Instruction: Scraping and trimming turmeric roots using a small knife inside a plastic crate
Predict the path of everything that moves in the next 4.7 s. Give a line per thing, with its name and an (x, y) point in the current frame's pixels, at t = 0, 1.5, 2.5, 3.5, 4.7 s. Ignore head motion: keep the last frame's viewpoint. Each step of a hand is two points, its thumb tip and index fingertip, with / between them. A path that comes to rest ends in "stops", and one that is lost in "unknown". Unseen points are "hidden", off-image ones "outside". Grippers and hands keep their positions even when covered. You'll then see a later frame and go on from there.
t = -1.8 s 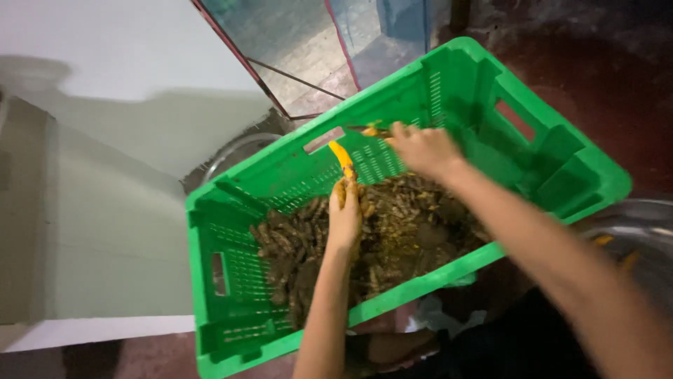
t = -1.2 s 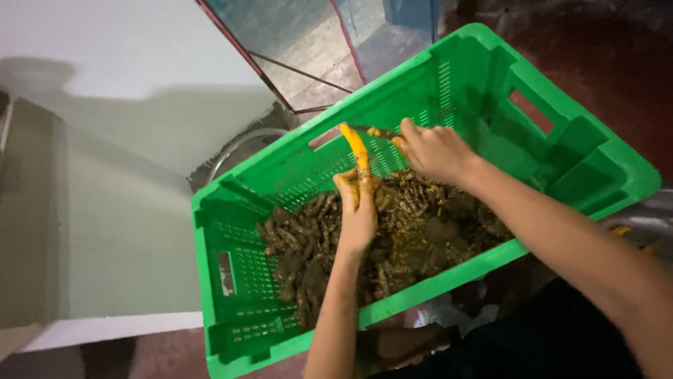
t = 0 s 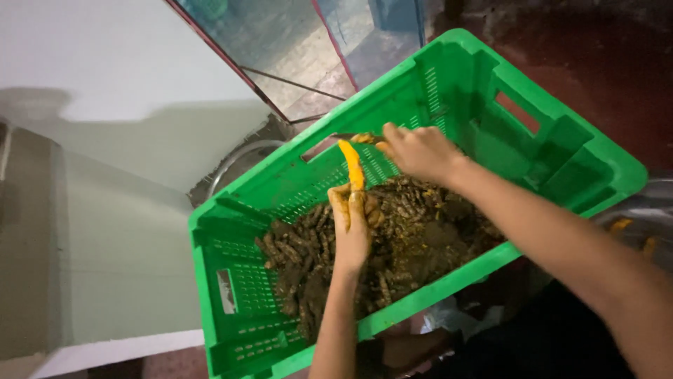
partly peeled turmeric root: (355, 173) (341, 162) (350, 169) (345, 173) (348, 165)
small knife: (364, 139) (341, 181) (359, 179) (369, 151) (353, 181)
left hand: (353, 187)/(357, 185) (338, 182)/(341, 171) (349, 187)/(351, 182) (338, 188)/(351, 190) (350, 191)/(351, 189)
right hand: (380, 152)/(388, 137) (359, 187)/(363, 168) (372, 170)/(370, 154) (381, 163)/(388, 148) (369, 185)/(374, 172)

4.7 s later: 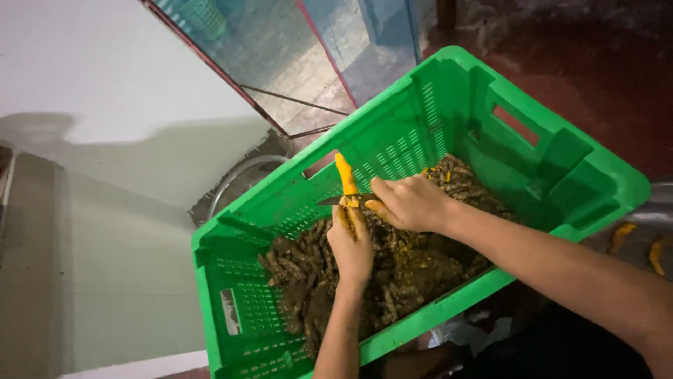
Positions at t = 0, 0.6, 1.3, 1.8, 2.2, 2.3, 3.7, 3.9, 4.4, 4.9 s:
partly peeled turmeric root: (348, 184) (349, 185) (345, 196) (346, 186) (350, 183) (351, 184) (372, 185) (368, 181) (352, 174) (348, 176)
small knife: (353, 200) (371, 154) (356, 163) (342, 202) (343, 200) (342, 201) (383, 129) (367, 168) (349, 192) (344, 201)
left hand: (351, 210)/(352, 208) (346, 204)/(361, 217) (331, 211)/(358, 220) (330, 201)/(358, 216) (335, 206)/(358, 218) (338, 206)/(360, 220) (360, 196)/(373, 206) (361, 198)/(370, 198) (349, 200)/(361, 209) (342, 198)/(354, 212)
right hand: (369, 204)/(374, 190) (382, 169)/(391, 155) (368, 178)/(375, 164) (358, 207)/(362, 186) (362, 203)/(365, 184) (360, 208)/(362, 190) (380, 157)/(387, 152) (374, 180)/(382, 169) (366, 197)/(375, 177) (362, 201)/(374, 183)

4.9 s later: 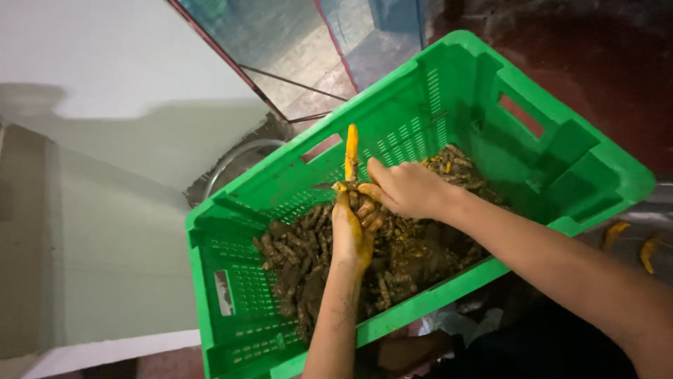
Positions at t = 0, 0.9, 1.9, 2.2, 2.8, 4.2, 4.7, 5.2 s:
partly peeled turmeric root: (351, 161) (351, 164) (349, 175) (361, 213) (353, 188) (352, 188) (354, 183) (360, 185)
small knife: (346, 186) (353, 180) (373, 167) (360, 185) (348, 193) (386, 143) (356, 186) (368, 167)
left hand: (344, 183)/(356, 198) (348, 186)/(360, 199) (339, 182)/(350, 170) (360, 193)/(363, 192) (350, 187)/(355, 189) (356, 193)/(355, 193) (360, 196)/(351, 193) (365, 194)/(361, 187)
right hand: (364, 187)/(377, 169) (367, 182)/(379, 166) (368, 184)/(363, 167) (374, 203)/(372, 176) (360, 187)/(373, 171) (404, 143)/(414, 134) (375, 178)/(383, 172) (386, 162)/(395, 159)

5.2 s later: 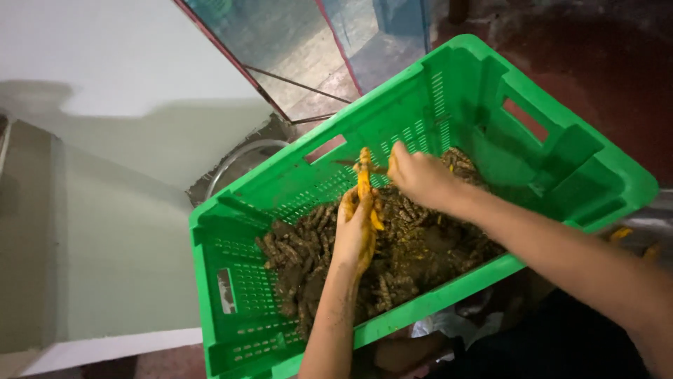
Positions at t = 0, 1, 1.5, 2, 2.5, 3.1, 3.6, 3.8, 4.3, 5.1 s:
small knife: (372, 167) (361, 185) (391, 135) (365, 174) (358, 182) (383, 145) (360, 185) (376, 161) (361, 174) (366, 182)
right hand: (391, 162)/(400, 160) (379, 175)/(386, 166) (409, 138)/(417, 131) (383, 166)/(388, 153) (377, 175)/(385, 166) (405, 146)/(413, 143) (379, 177)/(388, 171) (395, 160)/(401, 150) (386, 168)/(393, 161) (383, 173)/(388, 169)

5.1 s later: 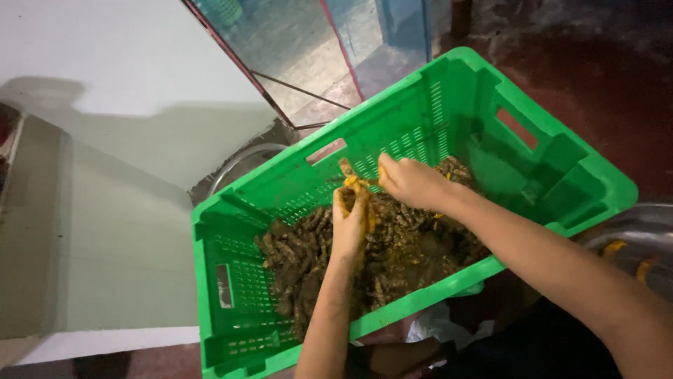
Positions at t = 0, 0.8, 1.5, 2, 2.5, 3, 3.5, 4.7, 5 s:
partly peeled turmeric root: (353, 183) (361, 182) (359, 193) (364, 194) (350, 190) (359, 191) (364, 189) (369, 186) (361, 181)
small knife: (364, 182) (362, 181) (364, 190) (367, 178) (369, 178) (355, 195) (360, 195) (394, 153) (364, 177)
left hand: (362, 190)/(359, 188) (366, 191)/(368, 191) (359, 200)/(362, 199) (367, 196)/(373, 206) (361, 201)/(359, 197) (362, 205)/(363, 203) (366, 204)/(366, 201) (371, 200)/(369, 195) (364, 198)/(368, 195)
right hand: (381, 173)/(386, 170) (378, 169)/(385, 166) (378, 175)/(387, 178) (384, 166)/(393, 165) (390, 171)/(397, 172) (373, 181)/(380, 174) (373, 184)/(382, 181) (410, 149)/(415, 142) (385, 167)/(390, 166)

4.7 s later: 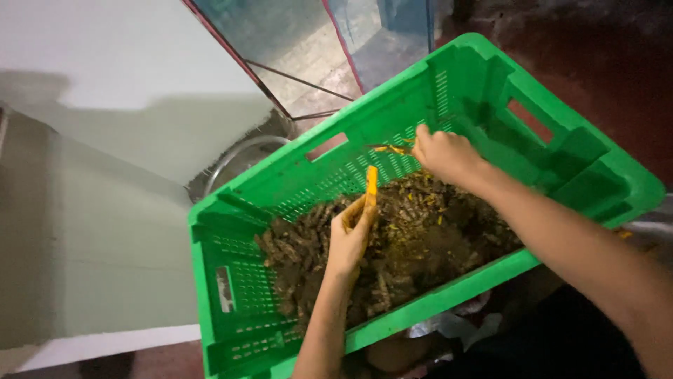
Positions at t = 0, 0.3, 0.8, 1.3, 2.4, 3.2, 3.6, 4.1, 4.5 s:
partly peeled turmeric root: (371, 185) (363, 180) (369, 185) (361, 181) (364, 185) (361, 184) (357, 183) (357, 188) (357, 192)
small knife: (396, 149) (365, 176) (367, 168) (364, 190) (382, 150) (359, 175) (356, 186) (363, 195) (363, 196)
left hand: (373, 200)/(370, 194) (366, 198)/(370, 195) (376, 202)/(372, 194) (368, 200)/(371, 200) (368, 199)/(369, 197) (362, 191)/(363, 179) (358, 195)/(361, 181) (357, 199)/(367, 190) (356, 195)/(372, 203)
right hand: (413, 145)/(418, 137) (387, 165)/(392, 163) (389, 164)/(394, 160) (382, 180)/(378, 163) (402, 148)/(410, 137) (375, 187)/(387, 178) (368, 193)/(378, 181) (365, 209)/(353, 183) (363, 206)/(350, 189)

